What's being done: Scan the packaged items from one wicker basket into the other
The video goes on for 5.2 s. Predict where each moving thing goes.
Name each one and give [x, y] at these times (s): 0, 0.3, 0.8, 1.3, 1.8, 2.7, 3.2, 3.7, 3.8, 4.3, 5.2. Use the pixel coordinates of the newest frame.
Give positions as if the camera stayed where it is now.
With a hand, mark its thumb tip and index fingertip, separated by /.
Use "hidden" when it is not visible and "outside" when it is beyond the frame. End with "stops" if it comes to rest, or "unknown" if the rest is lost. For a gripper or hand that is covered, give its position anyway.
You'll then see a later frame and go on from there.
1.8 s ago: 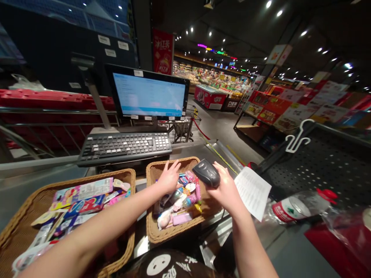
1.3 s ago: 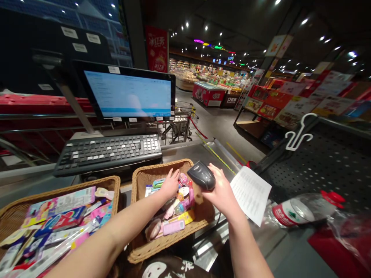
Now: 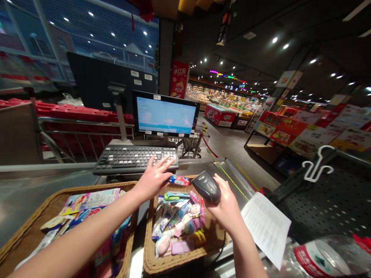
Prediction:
black barcode scanner: [206, 188] [184, 181] [137, 188] [119, 195] [113, 202] [126, 212] [185, 200] [209, 195] [209, 193] [216, 192] [208, 191]
small red and blue candy packet: [179, 181] [164, 166] [134, 157] [120, 158] [112, 179] [126, 221] [124, 217] [121, 213] stops
left hand: [168, 180]/[171, 178] [146, 167]/[149, 166] [101, 162]/[108, 159] [82, 165]/[89, 161] [76, 185]/[81, 183] [116, 234]/[115, 228] [154, 213]/[152, 209] [185, 206]/[185, 208] [188, 206]/[189, 207] [182, 210]/[183, 212] [172, 209]/[172, 202]
right hand: [208, 199]/[205, 182] [186, 194]/[182, 175] [143, 205]/[131, 186] [125, 213]/[112, 193] [119, 221]/[107, 199] [130, 229]/[122, 210] [184, 215]/[185, 194] [207, 208]/[208, 191] [209, 207]/[209, 190] [217, 204]/[215, 188] [209, 204]/[207, 186]

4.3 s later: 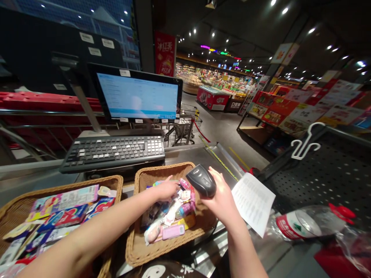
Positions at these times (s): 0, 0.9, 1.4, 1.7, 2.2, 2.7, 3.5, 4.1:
black barcode scanner: [201, 181] [191, 182] [154, 181] [105, 195] [47, 219] [46, 228] [62, 234] [104, 217]
blue candy tube: hidden [159, 198] [128, 181] [81, 176] [24, 180] [32, 194] [39, 233] [37, 244]
left hand: [170, 199]/[171, 201] [157, 201]/[157, 195] [114, 187]/[116, 179] [64, 185]/[69, 176] [4, 192]/[13, 183] [13, 208]/[15, 202] [26, 251]/[21, 247] [32, 247]/[45, 220]
right hand: [202, 193]/[200, 177] [192, 196]/[190, 177] [156, 197]/[149, 173] [115, 211]/[95, 188] [60, 238]/[39, 213] [59, 249]/[35, 222] [69, 254]/[52, 235] [111, 235]/[98, 217]

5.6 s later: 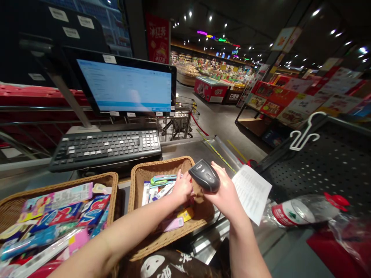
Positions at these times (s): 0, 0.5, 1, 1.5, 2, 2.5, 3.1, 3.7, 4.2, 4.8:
black barcode scanner: [204, 175] [204, 176] [197, 176] [152, 180] [78, 203] [56, 218] [49, 225] [64, 223] [75, 225] [172, 191]
orange lollipop: hidden hidden [169, 170] [128, 162] [74, 166] [60, 170] [61, 182] [69, 206] [67, 208] [67, 208]
right hand: [205, 188]/[203, 172] [205, 191]/[203, 173] [197, 189]/[196, 170] [156, 196]/[145, 175] [91, 223]/[63, 204] [71, 239]/[38, 220] [64, 244]/[34, 224] [74, 242]/[53, 226] [83, 242]/[70, 222] [170, 205]/[171, 185]

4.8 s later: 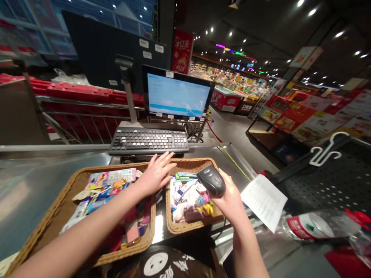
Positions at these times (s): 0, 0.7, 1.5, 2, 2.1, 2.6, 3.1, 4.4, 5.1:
black barcode scanner: [212, 180] [240, 177] [235, 174] [235, 176] [233, 175] [218, 166] [177, 171] [143, 184] [149, 188]
long pink candy tube: [210, 192] [210, 192] [207, 199] [210, 188] [209, 182] [182, 158] [138, 149] [108, 161] [125, 187]
left hand: [171, 175]/[176, 166] [208, 186]/[211, 181] [201, 197]/[202, 195] [204, 180]/[204, 182] [202, 177]/[201, 179] [168, 155]/[168, 157] [120, 149]/[124, 147] [83, 160]/[92, 160] [110, 186]/[109, 188]
right hand: [210, 191]/[210, 175] [238, 186]/[239, 173] [235, 184]/[235, 170] [234, 186]/[235, 171] [232, 185]/[234, 169] [216, 177]/[216, 160] [181, 182]/[175, 164] [151, 198]/[138, 182] [154, 202]/[145, 188]

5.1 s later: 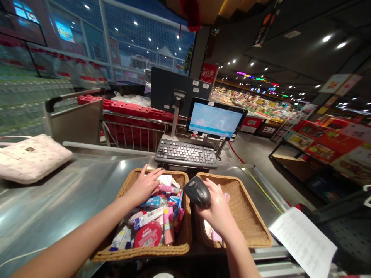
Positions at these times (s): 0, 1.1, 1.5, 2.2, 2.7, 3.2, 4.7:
black barcode scanner: [197, 192] [261, 196] [262, 193] [264, 193] [262, 188] [248, 183] [198, 196]
white marshmallow lollipop: hidden [222, 208] [224, 207] [228, 204] [230, 178] [213, 168] [168, 177]
left hand: [159, 186]/[157, 187] [218, 199]/[219, 197] [227, 207]/[228, 209] [228, 197]/[227, 201] [226, 172]/[223, 177] [207, 162]/[204, 168] [159, 172]/[158, 178]
right hand: [201, 205]/[194, 191] [262, 206]/[260, 190] [263, 204]/[261, 189] [265, 203]/[263, 188] [261, 197]/[261, 182] [248, 193]/[246, 176] [203, 210]/[194, 194]

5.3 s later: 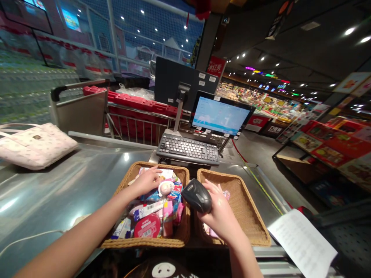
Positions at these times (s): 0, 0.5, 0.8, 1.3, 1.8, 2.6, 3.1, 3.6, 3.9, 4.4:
black barcode scanner: [197, 196] [231, 198] [264, 203] [271, 204] [266, 198] [270, 201] [272, 199] [244, 183] [218, 182] [196, 184]
small pink candy bottle: [224, 197] [224, 197] [224, 197] [224, 197] [224, 197] [231, 203] [229, 182] [202, 158] [186, 152] [176, 151]
left hand: [161, 181]/[157, 187] [186, 178]/[186, 173] [212, 185]/[216, 181] [230, 201]/[227, 195] [231, 200]/[227, 193] [234, 204]/[236, 197] [228, 182]/[234, 178] [198, 161]/[203, 154] [180, 155]/[185, 148] [168, 153]/[173, 147]
right hand: [203, 210]/[194, 194] [233, 211]/[231, 192] [261, 212]/[265, 196] [269, 211]/[271, 197] [266, 206]/[265, 193] [268, 208]/[269, 195] [269, 207]/[273, 191] [243, 194]/[243, 175] [221, 193]/[215, 176] [202, 199]/[194, 180]

